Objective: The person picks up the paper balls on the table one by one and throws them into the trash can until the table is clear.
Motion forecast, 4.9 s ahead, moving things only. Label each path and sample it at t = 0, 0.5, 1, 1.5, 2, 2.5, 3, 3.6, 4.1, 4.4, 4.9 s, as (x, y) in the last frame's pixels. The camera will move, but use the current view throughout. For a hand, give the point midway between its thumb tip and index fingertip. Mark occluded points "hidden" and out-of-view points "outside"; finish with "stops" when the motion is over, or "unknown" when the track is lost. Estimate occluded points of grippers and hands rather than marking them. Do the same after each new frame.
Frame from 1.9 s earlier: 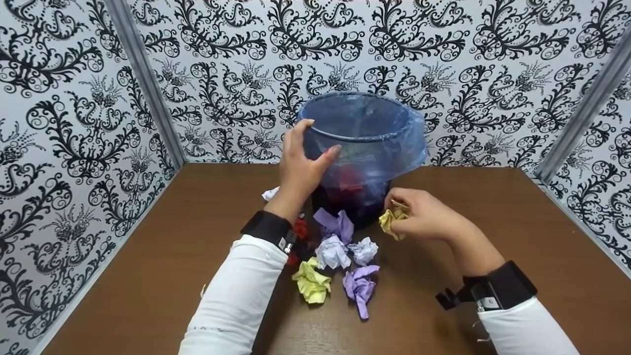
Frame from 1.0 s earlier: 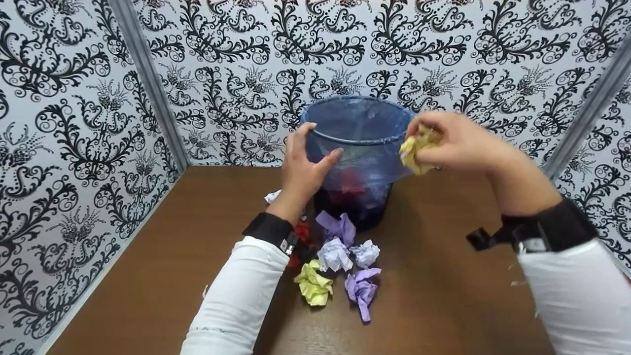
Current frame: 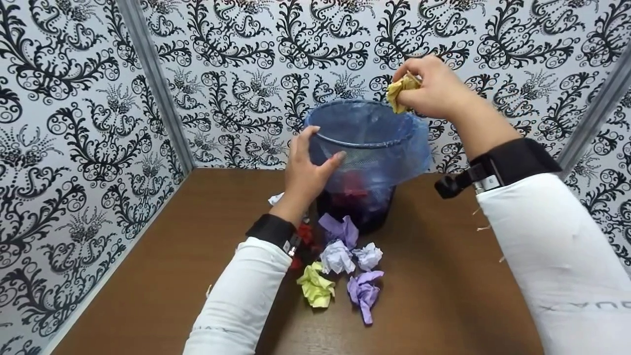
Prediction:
dark yellow paper ball: (400, 93) (396, 106) hidden hidden hidden hidden hidden hidden hidden hidden hidden
white paper ball: (368, 256) (368, 256) (368, 256) (368, 256) (368, 256) (368, 256) (367, 257) (371, 256) (373, 255) (376, 252) (382, 228)
right hand: (398, 95) (395, 107) (391, 111) (379, 152) (368, 215) (369, 253) (367, 257) (370, 260) (377, 259) (379, 255) (384, 233)

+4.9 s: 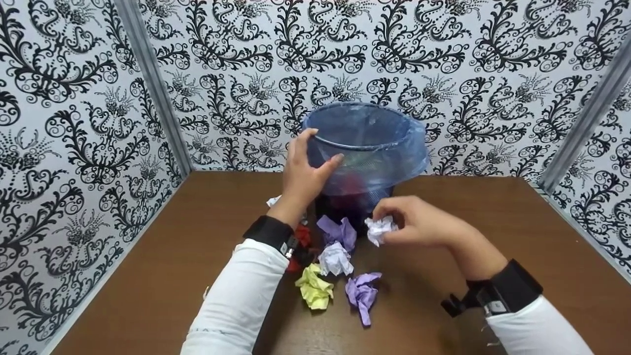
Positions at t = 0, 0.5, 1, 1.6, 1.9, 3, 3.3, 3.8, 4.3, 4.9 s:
white paper ball: (380, 230) (391, 153) (393, 105) (389, 105) (388, 112) hidden hidden hidden hidden hidden
right hand: (382, 235) (392, 160) (394, 110) (388, 109) (387, 116) (374, 177) (363, 232) (359, 302) (362, 310) (365, 307)

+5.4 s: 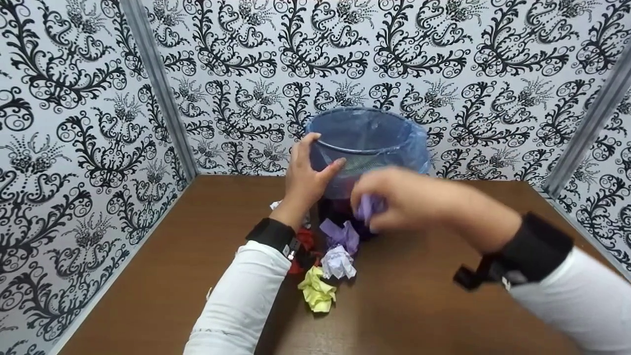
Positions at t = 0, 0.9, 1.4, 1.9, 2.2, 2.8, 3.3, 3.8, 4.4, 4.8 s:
purple paper ball: (370, 208) (405, 106) (404, 106) (399, 120) hidden hidden hidden hidden hidden hidden
white paper ball: (338, 263) (338, 263) (338, 263) (338, 263) (338, 263) (338, 263) (338, 263) (337, 269) (339, 274) (341, 276)
right hand: (368, 222) (400, 116) (398, 115) (396, 121) (393, 121) (359, 164) (335, 248) (340, 277) (345, 282) (347, 283)

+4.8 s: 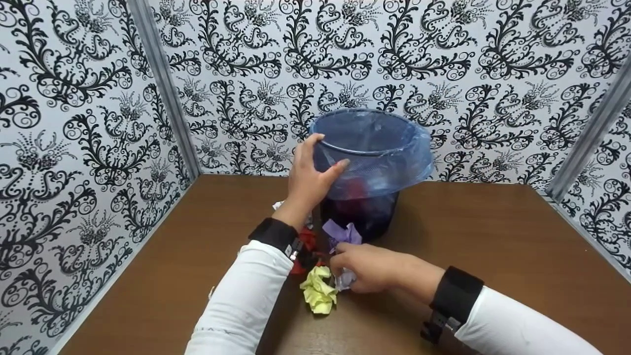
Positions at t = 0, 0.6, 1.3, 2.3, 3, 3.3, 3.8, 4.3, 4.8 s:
white paper ball: (343, 277) (353, 267) (369, 167) (395, 111) (382, 144) hidden hidden hidden hidden
purple paper ball: (342, 235) (342, 235) (342, 235) (342, 235) (342, 235) (342, 235) (342, 235) (341, 243) (341, 252)
right hand: (349, 284) (356, 275) (372, 178) (396, 118) (397, 124) (384, 131) (348, 203) (344, 244) (344, 254)

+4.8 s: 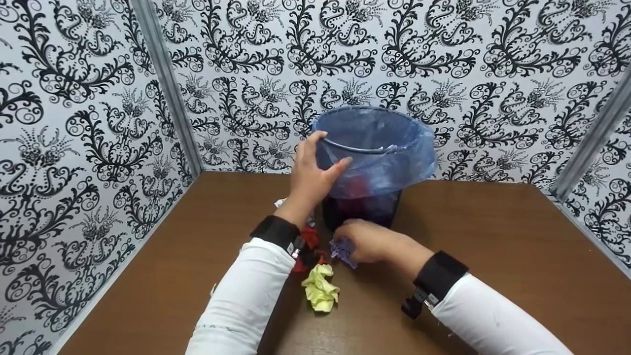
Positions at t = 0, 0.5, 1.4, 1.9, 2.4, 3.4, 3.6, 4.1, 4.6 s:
purple paper ball: (343, 250) (346, 257) (367, 183) (375, 113) (369, 108) hidden hidden hidden hidden
right hand: (346, 252) (351, 260) (369, 189) (377, 118) (374, 109) (350, 165) (341, 213) (327, 282) (323, 292)

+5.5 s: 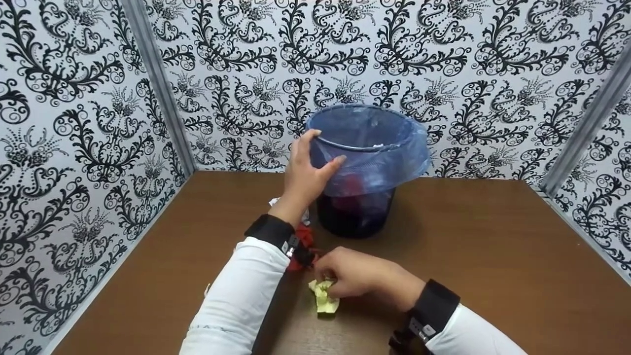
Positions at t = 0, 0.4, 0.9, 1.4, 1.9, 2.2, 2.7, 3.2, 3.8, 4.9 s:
light yellow paper ball: (324, 295) (335, 286) (349, 245) (364, 133) (372, 90) (370, 91) (356, 146) hidden hidden hidden
right hand: (331, 291) (338, 281) (351, 240) (367, 131) (378, 88) (377, 89) (370, 94) (371, 127) (380, 151) (390, 153)

